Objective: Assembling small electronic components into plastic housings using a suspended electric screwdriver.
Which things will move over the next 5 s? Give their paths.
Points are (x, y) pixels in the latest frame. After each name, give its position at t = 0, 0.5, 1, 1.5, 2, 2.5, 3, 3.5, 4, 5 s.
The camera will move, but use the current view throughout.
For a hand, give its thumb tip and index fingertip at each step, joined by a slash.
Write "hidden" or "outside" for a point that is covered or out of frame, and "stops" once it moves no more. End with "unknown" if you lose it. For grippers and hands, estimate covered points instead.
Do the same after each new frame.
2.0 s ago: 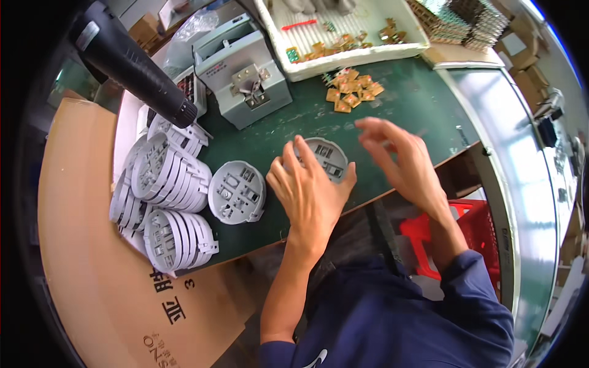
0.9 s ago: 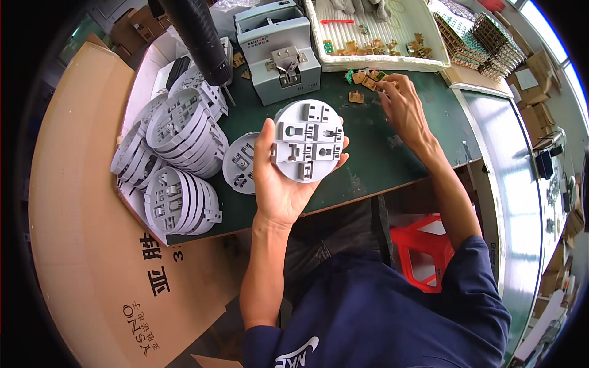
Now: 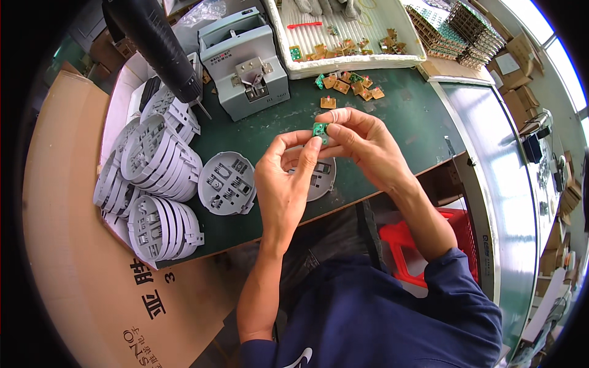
black electric screwdriver: (155, 48) (155, 48) (155, 48) (155, 48) (155, 48) (155, 48) (155, 48) (238, 44) (244, 43) (300, 63)
round gray plastic housing: (309, 175) (309, 175) (309, 175) (308, 170) (307, 167) (305, 167) (305, 168) (298, 165) (297, 164) (292, 163)
small green and tan circuit board: (320, 132) (317, 155) (334, 148) (339, 130) (302, 142) (302, 146) stops
left hand: (320, 140)/(313, 135) (308, 150)/(306, 151) (323, 155)/(320, 145) (331, 198)/(295, 142) (336, 181)/(287, 146) (338, 179)/(295, 149) (335, 180)/(291, 150) (337, 176)/(288, 149) (339, 176)/(289, 148) unknown
right hand: (332, 127)/(318, 121) (333, 159)/(313, 141) (337, 158)/(323, 137) (343, 141)/(331, 125) (311, 149)/(305, 133) (318, 152)/(308, 135) (198, 47)/outside outside/(197, 3) (203, 8)/(220, 11) (263, 68)/(269, 64)

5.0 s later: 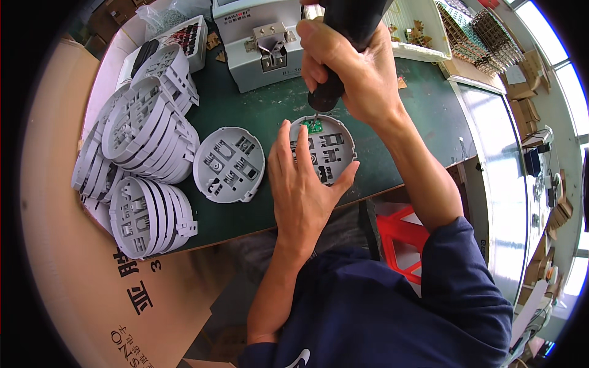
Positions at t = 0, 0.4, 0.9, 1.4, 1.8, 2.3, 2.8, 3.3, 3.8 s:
black electric screwdriver: (348, 32) (330, 38) (307, 3) outside stops
round gray plastic housing: (321, 150) (320, 149) (323, 157) (501, 123) (506, 257) stops
round gray plastic housing: (229, 165) (229, 165) (229, 165) (229, 165) (233, 158) (281, 170) (290, 166) (288, 171) (295, 170)
small green and tan circuit board: hidden hidden hidden hidden hidden (363, 81) (365, 97) (355, 110) (356, 114)
right hand: (303, 28)/(307, 27) (278, 51)/(293, 43) (258, 50)/(264, 8) (497, 126)/(504, 105) (450, 111)/(447, 90) (359, 86)/(358, 74) (370, 95)/(352, 83) (357, 118)/(351, 100) (361, 124)/(356, 103)

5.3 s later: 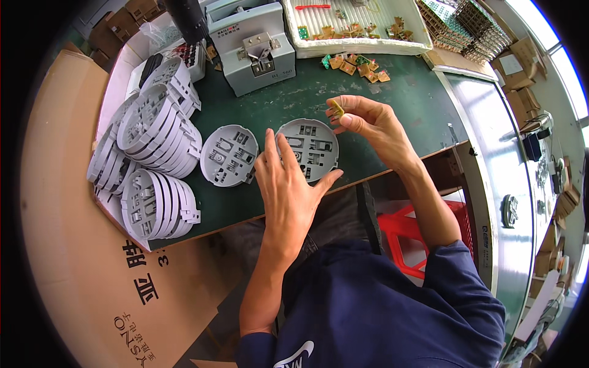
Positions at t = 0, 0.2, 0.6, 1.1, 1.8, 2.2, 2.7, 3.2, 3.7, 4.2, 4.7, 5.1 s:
round gray plastic housing: (306, 151) (307, 150) (311, 140) (228, 324) hidden hidden hidden hidden hidden hidden hidden hidden
round gray plastic housing: (229, 155) (229, 155) (229, 155) (229, 155) (229, 155) (235, 154) (265, 170) (276, 162) (279, 161) (278, 163) (274, 153) (272, 154)
small green and tan circuit board: (337, 109) (335, 113) (348, 93) (351, 98) (353, 104) (346, 112) (339, 115) (348, 105) (341, 110) (333, 120) (334, 121) (324, 138)
left hand: (334, 173)/(279, 136) (337, 174)/(285, 134) (348, 156)/(302, 114) (215, 339)/(214, 312) (242, 277)/(214, 248) (277, 166)/(238, 147) (280, 213)/(274, 135) (219, 159)/(284, 126) (231, 156)/(288, 127) (233, 166)/(285, 126) (304, 166)/(269, 130) (312, 158)/(299, 144)
right hand: (339, 118)/(328, 103) (340, 122)/(329, 106) (357, 102)/(346, 89) (375, 81)/(368, 72) (358, 107)/(352, 95) (348, 121)/(343, 108) (339, 125)/(336, 111) (347, 114)/(342, 102) (343, 118)/(339, 104) (332, 134)/(329, 112) (334, 135)/(326, 113) (326, 148)/(317, 124)

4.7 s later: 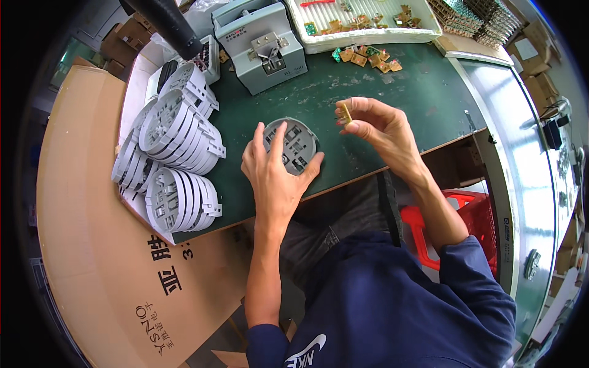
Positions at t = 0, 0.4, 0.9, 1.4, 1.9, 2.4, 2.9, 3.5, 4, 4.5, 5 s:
black electric screwdriver: (168, 26) (168, 26) (168, 26) (168, 26) (177, 33) (187, 41) (262, 6) (266, 42) (264, 50) (260, 51) (269, 22)
round gray plastic housing: (290, 147) (286, 148) (287, 149) (282, 151) (281, 150) (283, 149) (281, 150) (279, 149) (277, 150) (278, 148) (254, 171)
small green and tan circuit board: (345, 113) (333, 130) (296, 116) (270, 135) stops
left hand: (320, 159)/(285, 125) (325, 150)/(312, 137) (319, 172)/(260, 126) (316, 170)/(262, 125) (315, 171)/(272, 131) (326, 167)/(272, 133) (324, 169)/(276, 135) (324, 168)/(275, 133) (323, 169)/(276, 131) (323, 166)/(277, 130) (327, 174)/(269, 132)
right hand: (347, 126)/(338, 106) (339, 140)/(329, 117) (310, 123)/(299, 104) (286, 136)/(272, 122) (299, 134)/(285, 125) (130, 19)/(147, 10) outside (200, 55)/(203, 34) (203, 67)/(210, 59) (207, 89)/(214, 74) (251, 99)/(249, 62)

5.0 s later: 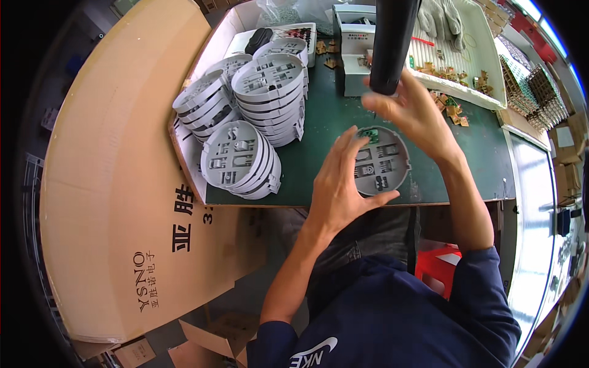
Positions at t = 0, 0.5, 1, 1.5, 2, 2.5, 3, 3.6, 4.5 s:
black electric screwdriver: (393, 41) (325, 26) stops
round gray plastic housing: (376, 161) (547, 190) (544, 231) stops
round gray plastic housing: (230, 155) (225, 153) (227, 147) (345, 172) (395, 150) (395, 150) (395, 150) (360, 156) (346, 157)
small green and tan circuit board: hidden hidden hidden (437, 131) (440, 136) (440, 141) (434, 141) (438, 144) (447, 150)
pile of small tan circuit boards: (450, 108) (450, 108) (443, 102) (416, 109) stops
left hand: (392, 190)/(364, 134) (241, 167)/(211, 142) (239, 162)/(212, 134) (363, 199)/(333, 145) (366, 201)/(343, 130) (383, 189)/(372, 138) (396, 190)/(386, 123) (324, 131)/(372, 124) (305, 130)/(364, 127)
right hand: (367, 99)/(369, 66) (542, 192)/(546, 180) (454, 113)/(459, 99) (430, 134)/(439, 109) (438, 142)/(440, 129) (435, 142)/(442, 133) (442, 143)/(440, 134) (445, 148)/(437, 135) (449, 157)/(445, 138)

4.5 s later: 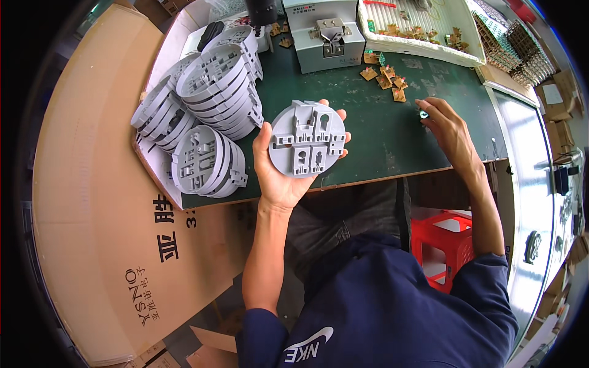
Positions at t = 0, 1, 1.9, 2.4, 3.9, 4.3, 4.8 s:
black electric screwdriver: (262, 11) (262, 11) (262, 11) (262, 11) (262, 11) (319, 10) (337, 6)
round gray plastic housing: (306, 139) (335, 130) (333, 130) (333, 130) (338, 136) stops
small green and tan circuit board: (423, 114) (399, 115) (381, 131) (366, 113) (327, 116) stops
left hand: (256, 120)/(323, 104) (363, 143)/(339, 103) (367, 147)/(363, 131) (357, 151)/(327, 112) (355, 164)/(314, 119) stops
right hand: (426, 122)/(419, 101) (400, 125)/(387, 101) (389, 141)/(366, 125) (371, 127)/(362, 105) (329, 50)/(326, 14) outside outside

